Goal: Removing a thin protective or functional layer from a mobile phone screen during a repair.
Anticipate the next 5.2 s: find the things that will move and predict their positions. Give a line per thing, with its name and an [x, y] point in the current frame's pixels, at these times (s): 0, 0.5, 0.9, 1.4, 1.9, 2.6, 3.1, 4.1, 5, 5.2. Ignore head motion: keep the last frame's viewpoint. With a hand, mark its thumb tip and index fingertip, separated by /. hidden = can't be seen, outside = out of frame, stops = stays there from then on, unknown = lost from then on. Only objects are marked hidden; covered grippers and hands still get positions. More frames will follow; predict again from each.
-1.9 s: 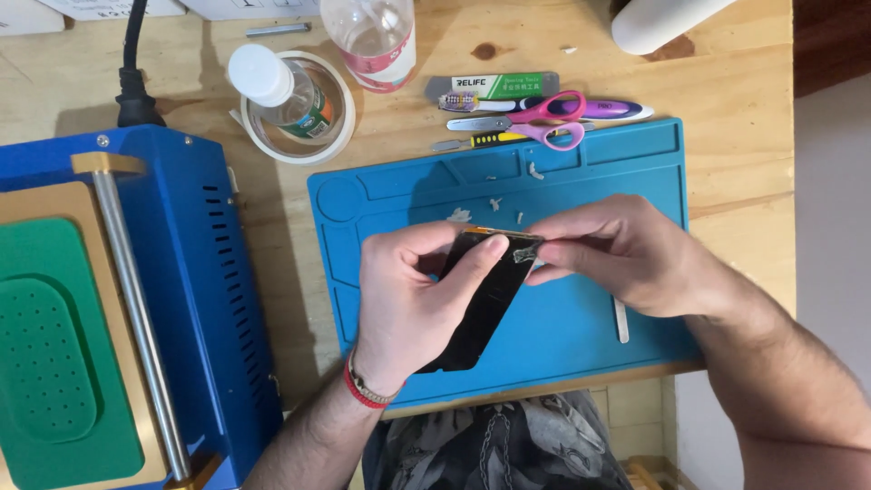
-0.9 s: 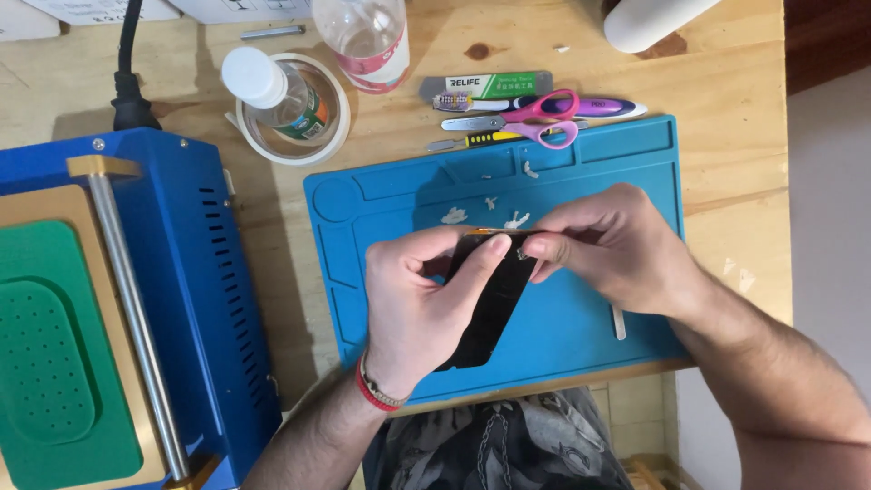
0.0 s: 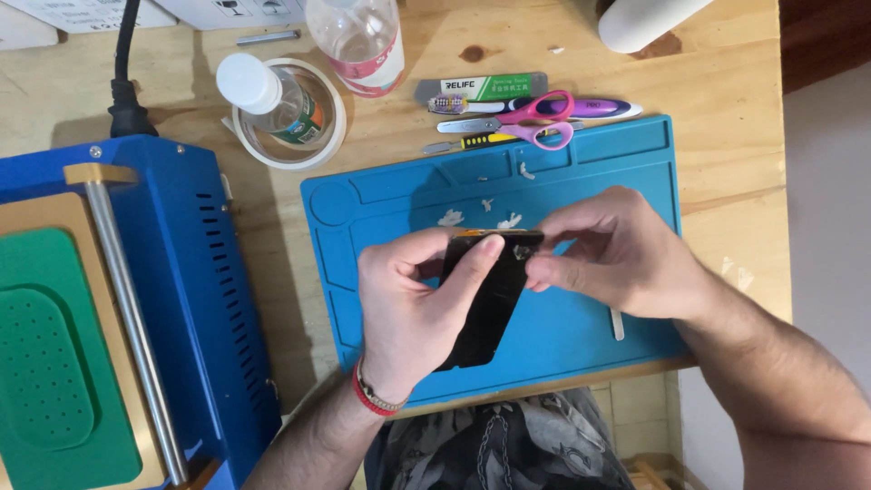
black phone screen: [485, 299] [492, 308] [484, 311] [477, 312] [485, 313] [482, 306] [481, 301] [473, 306] [486, 281] [491, 275]
small peeled piece of clear film: [521, 252] [521, 261] [521, 268] [526, 262] hidden hidden hidden [560, 236] stops
left hand: [494, 237]/[469, 287] [506, 246]/[474, 294] [496, 243]/[486, 277] [493, 241]/[478, 281] [502, 246]/[496, 274] [495, 240]/[497, 253] [493, 238]/[457, 279] [490, 240]/[471, 264] [468, 215]/[433, 160] [457, 209]/[450, 180]
right hand: [531, 273]/[532, 279] [528, 272]/[543, 287] [530, 270]/[519, 285] [534, 286]/[508, 274] [517, 287]/[528, 269] [508, 262]/[529, 259] [526, 248]/[523, 261] [544, 199]/[524, 209] [554, 190]/[521, 194] [536, 224]/[551, 215]

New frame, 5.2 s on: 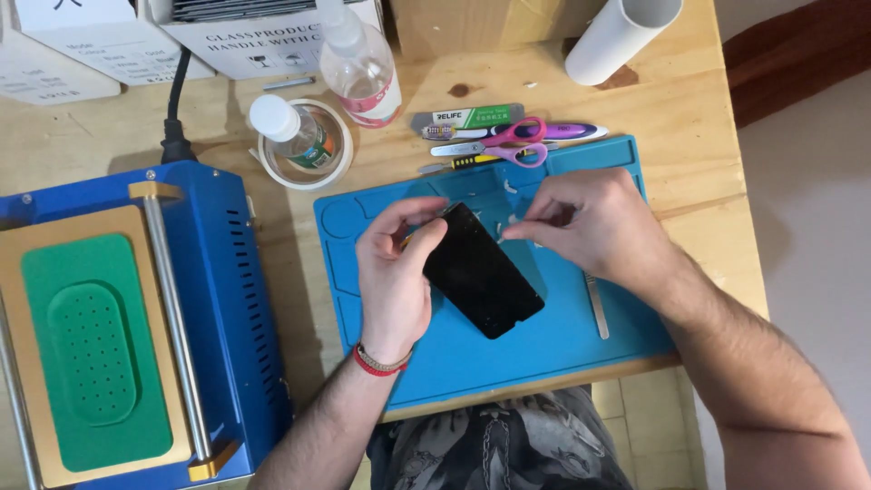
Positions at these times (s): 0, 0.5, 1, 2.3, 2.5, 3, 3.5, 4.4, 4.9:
black phone screen: [476, 271] [456, 272] [475, 319] [480, 294] stops
small peeled piece of clear film: [539, 242] [542, 243] [544, 244] [521, 195] [501, 204] [509, 229] hidden hidden hidden
left hand: [448, 220]/[441, 195] [370, 256]/[376, 248] [436, 327]/[429, 312] [477, 205]/[472, 197] [497, 209]/[497, 193] [508, 219]/[504, 204] [501, 255]/[477, 269] [542, 156]/[548, 160] [581, 329]/[565, 347]
right hand: [517, 230]/[529, 221] [526, 256]/[496, 222] [543, 236]/[551, 226] [517, 197]/[509, 190] [511, 209]/[500, 201] [499, 242]/[497, 222] outside [627, 312]/[630, 321] unknown

